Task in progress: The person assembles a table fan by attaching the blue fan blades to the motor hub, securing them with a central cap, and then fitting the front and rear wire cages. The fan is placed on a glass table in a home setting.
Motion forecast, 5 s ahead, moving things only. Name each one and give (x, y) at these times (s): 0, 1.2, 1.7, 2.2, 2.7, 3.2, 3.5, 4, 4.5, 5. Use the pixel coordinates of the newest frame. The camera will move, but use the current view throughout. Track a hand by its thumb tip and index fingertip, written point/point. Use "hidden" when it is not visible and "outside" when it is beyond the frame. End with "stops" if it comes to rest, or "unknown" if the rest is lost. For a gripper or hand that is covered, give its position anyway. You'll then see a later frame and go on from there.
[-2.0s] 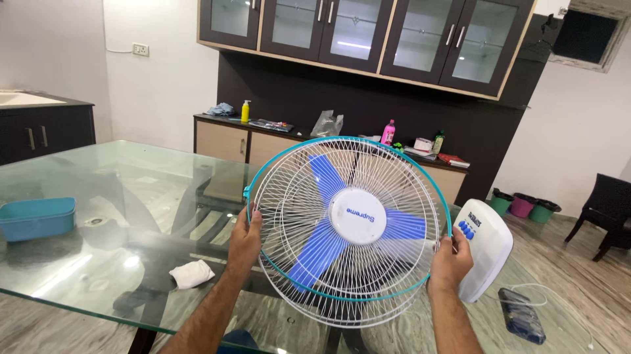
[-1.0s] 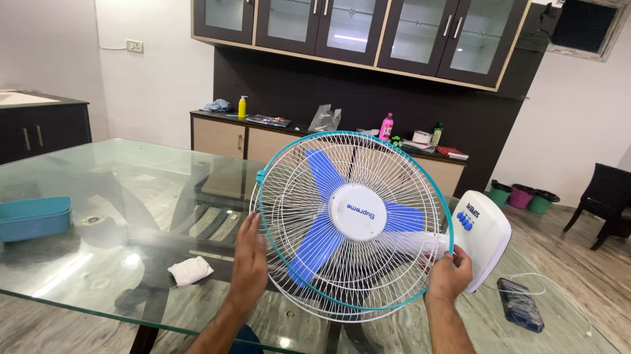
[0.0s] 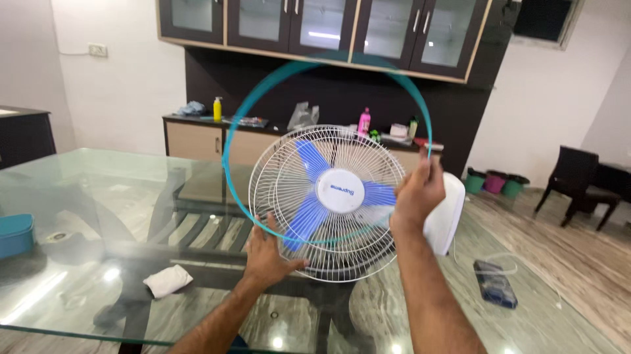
teal plastic rim ring: (327, 152) (354, 226) (335, 221) (357, 222) (339, 195) (314, 186) (306, 182) (300, 193) (253, 219) (277, 198)
white front wire cage with logo: (340, 191) (333, 199) (331, 206) (346, 202) (326, 194) (312, 182) (306, 180) (289, 185) (273, 181) (274, 181)
left hand: (308, 265)/(267, 212) (277, 236)/(271, 228) (254, 214)/(254, 217) (245, 216)/(260, 206) (311, 305)/(318, 248) (282, 241)/(280, 209) (274, 252)/(267, 216) (327, 264)/(325, 247) (318, 273)/(316, 268) (315, 277)/(320, 270)
right hand: (427, 161)/(416, 154) (290, 288)/(298, 284) (417, 232)/(447, 226) (441, 251)/(430, 247) (413, 244)/(404, 243) (372, 250)/(358, 260) (352, 246)/(346, 252) (339, 248)/(337, 261) (351, 249)/(345, 253) (342, 255)/(342, 247)

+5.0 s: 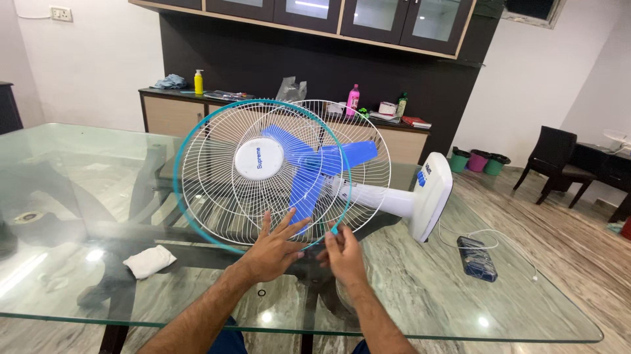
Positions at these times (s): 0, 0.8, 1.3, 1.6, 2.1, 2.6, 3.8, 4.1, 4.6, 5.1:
teal plastic rim ring: (262, 177) (272, 169) (294, 167) (296, 167) (296, 165) (305, 156) (301, 166) stops
white front wire cage with logo: (258, 159) (250, 159) (241, 160) (242, 159) (243, 158) stops
right hand: (327, 235)/(329, 227) (328, 233)/(331, 235) (327, 234)/(323, 241) (328, 234)/(326, 243) (325, 235)/(322, 240) (321, 245)/(316, 240) (321, 243)/(313, 242) stops

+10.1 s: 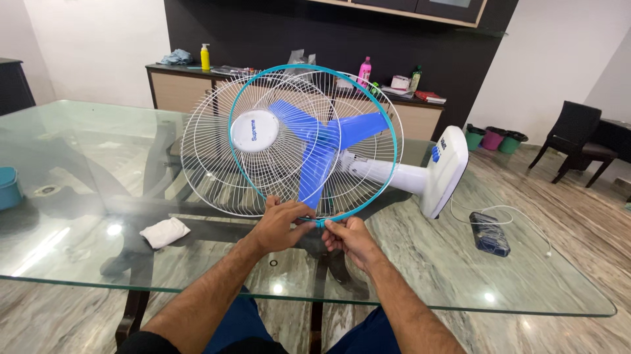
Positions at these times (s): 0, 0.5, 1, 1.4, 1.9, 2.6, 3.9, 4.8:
teal plastic rim ring: (314, 145) (310, 146) (308, 145) (297, 154) (292, 156) (313, 168) (314, 177) (313, 179)
white front wire cage with logo: (254, 132) (252, 136) (250, 135) (253, 135) (261, 137) (316, 148) (315, 158) (314, 161)
white table fan with blue blades: (354, 152) (354, 152) (354, 152) (354, 152) (354, 152) (354, 152) (349, 168) (344, 170)
left hand: (312, 232)/(312, 221) (312, 228)/(311, 221) (306, 225)/(308, 218) (227, 175)/(197, 161) (217, 176)/(200, 182) (260, 170)/(244, 167) (247, 189)/(223, 181) (225, 164)/(222, 156)
right hand: (329, 222)/(326, 228) (334, 217)/(329, 223) (344, 213)/(340, 218) (338, 220)/(331, 216) (344, 214)/(342, 207) (379, 204)/(385, 196) (394, 212)/(402, 198) (401, 196)/(407, 186)

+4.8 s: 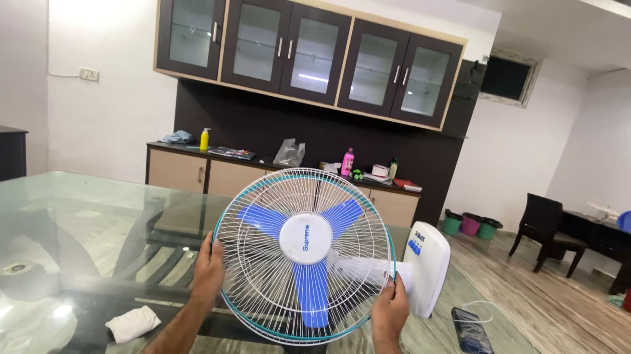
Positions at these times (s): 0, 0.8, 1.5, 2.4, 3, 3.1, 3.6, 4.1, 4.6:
left hand: (218, 239)/(216, 230) (239, 235)/(218, 219) (241, 236)/(218, 220) (235, 234)/(217, 218) (222, 234)/(215, 219) (221, 233)/(215, 219) (216, 235)/(214, 221) (214, 235)/(214, 229) (244, 259)/(218, 233)

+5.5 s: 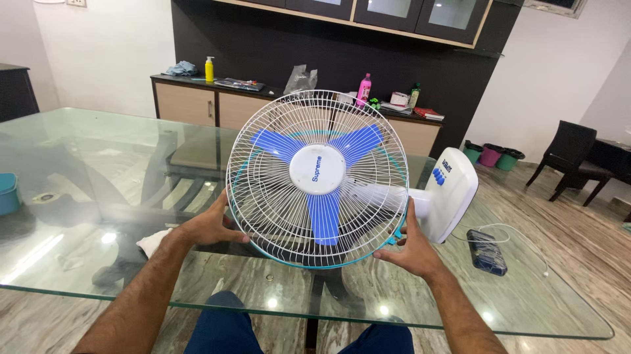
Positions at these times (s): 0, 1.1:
teal plastic rim ring: (317, 200) (322, 181)
left hand: (250, 239)/(236, 176) (261, 212)/(239, 177)
right hand: (373, 255)/(415, 197) (373, 240)/(414, 194)

